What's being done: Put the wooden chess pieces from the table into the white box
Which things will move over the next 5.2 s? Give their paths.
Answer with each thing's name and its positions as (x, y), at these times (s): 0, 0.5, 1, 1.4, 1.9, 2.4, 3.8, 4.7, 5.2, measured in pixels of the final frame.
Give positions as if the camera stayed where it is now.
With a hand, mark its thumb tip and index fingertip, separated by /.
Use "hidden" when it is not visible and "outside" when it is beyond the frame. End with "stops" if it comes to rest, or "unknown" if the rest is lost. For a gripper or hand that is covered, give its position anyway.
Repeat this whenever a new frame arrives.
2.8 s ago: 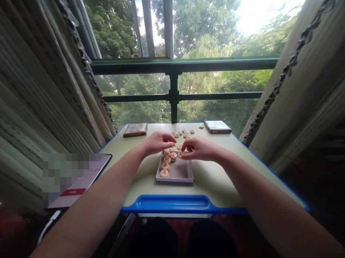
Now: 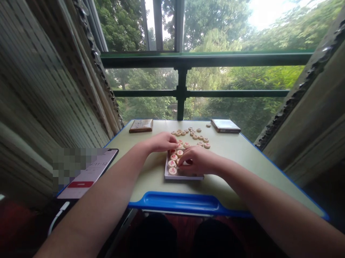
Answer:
left hand: (179, 146)/(176, 150) (178, 146)/(175, 150) (177, 144)/(176, 147) (181, 145)/(179, 148) (181, 146)/(179, 150) (180, 145)/(178, 149) (182, 139)/(180, 145) (180, 134)/(178, 142) (181, 134)/(179, 142)
right hand: (182, 167)/(179, 169) (178, 163)/(171, 164) (185, 149)/(180, 152) (189, 149)/(187, 149) (182, 163)/(179, 152) (179, 159)/(176, 158) (188, 141)/(188, 142) (187, 142)/(188, 145) (187, 142)/(187, 147)

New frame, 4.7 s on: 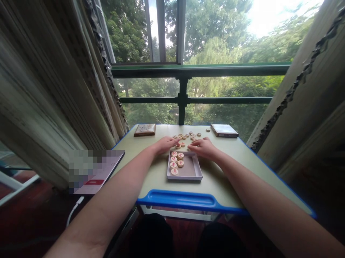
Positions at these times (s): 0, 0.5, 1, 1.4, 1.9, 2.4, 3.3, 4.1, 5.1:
round wooden chess piece: (190, 149) (190, 146) (188, 138) (185, 140) (186, 140) (186, 143) (185, 148) (193, 148) (193, 149)
left hand: (182, 138)/(180, 146) (182, 138)/(181, 145) (185, 143)/(183, 141) (185, 143)/(184, 141) (187, 143)/(186, 139) (185, 144)/(184, 141) (179, 132)/(181, 143) (178, 144)/(180, 144) (174, 141)/(178, 141)
right hand: (188, 145)/(189, 148) (188, 145)/(188, 150) (188, 141)/(186, 140) (185, 143)/(185, 139) (186, 141)/(187, 141) (188, 144)/(188, 144) (187, 145)/(187, 148) (192, 144)/(192, 144) (193, 138)/(194, 137)

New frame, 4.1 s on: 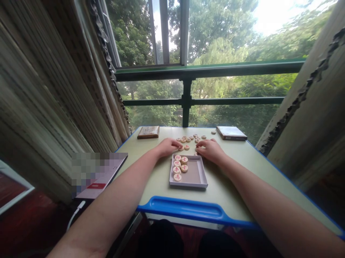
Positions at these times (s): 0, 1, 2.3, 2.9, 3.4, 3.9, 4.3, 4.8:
round wooden chess piece: hidden (197, 142) (189, 144) (197, 149) hidden hidden hidden hidden
round wooden chess piece with red character: hidden hidden hidden hidden (193, 146) (187, 147) (188, 146) (188, 157)
left hand: (181, 148)/(183, 147) (178, 144)/(181, 144) (188, 146)/(188, 143) (176, 148)/(182, 148) (175, 146)/(181, 146) (189, 149)/(189, 145) (190, 151)/(190, 145) (186, 144)/(185, 146)
right hand: (196, 148)/(196, 148) (197, 142)/(198, 141) (190, 146)/(190, 143) (196, 147)/(197, 148) (193, 147)/(193, 146) (189, 149)/(187, 146) (190, 149)/(188, 146) (190, 160)/(189, 155)

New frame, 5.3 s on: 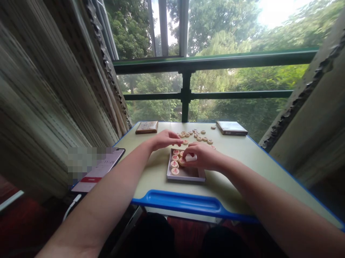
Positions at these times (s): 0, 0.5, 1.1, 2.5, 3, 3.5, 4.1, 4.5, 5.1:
round wooden chess piece with red character: (185, 143) (185, 143) (185, 143) (185, 143) (185, 143) (191, 146) (195, 140) (191, 138) (193, 155)
round wooden chess piece with red character: (179, 143) (179, 143) (179, 143) (179, 143) (179, 143) (177, 144) (176, 139) (175, 137) (167, 144)
left hand: (185, 143)/(183, 144) (184, 144)/(182, 146) (182, 143)/(178, 146) (181, 143)/(179, 146) (174, 143)/(180, 143) (173, 143)/(179, 143) (179, 142)/(179, 138) (178, 139)/(178, 136) (171, 144)/(171, 141)
right hand: (184, 164)/(184, 160) (183, 163)/(183, 158) (184, 162)/(182, 163) (184, 165)/(186, 160) (187, 143)/(185, 145) (191, 142)/(189, 145) (194, 142)/(193, 140) (191, 138)/(192, 137) (193, 157)/(190, 150)

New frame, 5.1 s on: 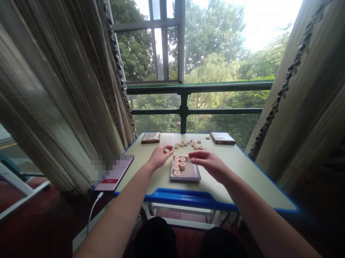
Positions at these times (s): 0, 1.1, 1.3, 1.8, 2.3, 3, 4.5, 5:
round wooden chess piece with red character: (190, 158) (185, 173) (185, 174) (186, 173) (185, 174) (183, 172) stops
round wooden chess piece with red character: (170, 150) (172, 156) (172, 155) (172, 155) (172, 155) (173, 156) (176, 158) (179, 163)
left hand: (173, 151)/(173, 149) (175, 156)/(175, 154) (174, 155)/(173, 153) (175, 155)/(174, 153) (175, 154)/(174, 153) (175, 155)/(175, 154) (178, 160)/(178, 153) (181, 166)/(181, 162)
right hand: (190, 159)/(187, 155) (185, 175)/(185, 173) (186, 176)/(184, 174) (186, 172)/(186, 172) (189, 171)/(187, 174) (186, 176)/(183, 177) (184, 176)/(182, 176) (183, 177)/(180, 175)

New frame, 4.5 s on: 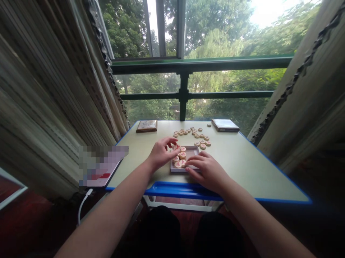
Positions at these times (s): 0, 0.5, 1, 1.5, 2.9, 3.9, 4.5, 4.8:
round wooden chess piece with red character: (176, 148) (180, 154) (182, 156) (183, 157) (183, 161) stops
left hand: (179, 150)/(178, 142) (183, 157)/(182, 152) (184, 162)/(184, 149) (181, 159)/(185, 150) (175, 161)/(182, 167) (179, 169)/(185, 167) (174, 161)/(177, 162) (174, 162)/(177, 165)
right hand: (186, 167)/(184, 167) (185, 169)/(181, 166) (190, 161)/(186, 158) (188, 162)/(186, 160) (187, 164)/(185, 165) (185, 170)/(184, 170) (184, 172)/(184, 171) (184, 173)/(182, 171)

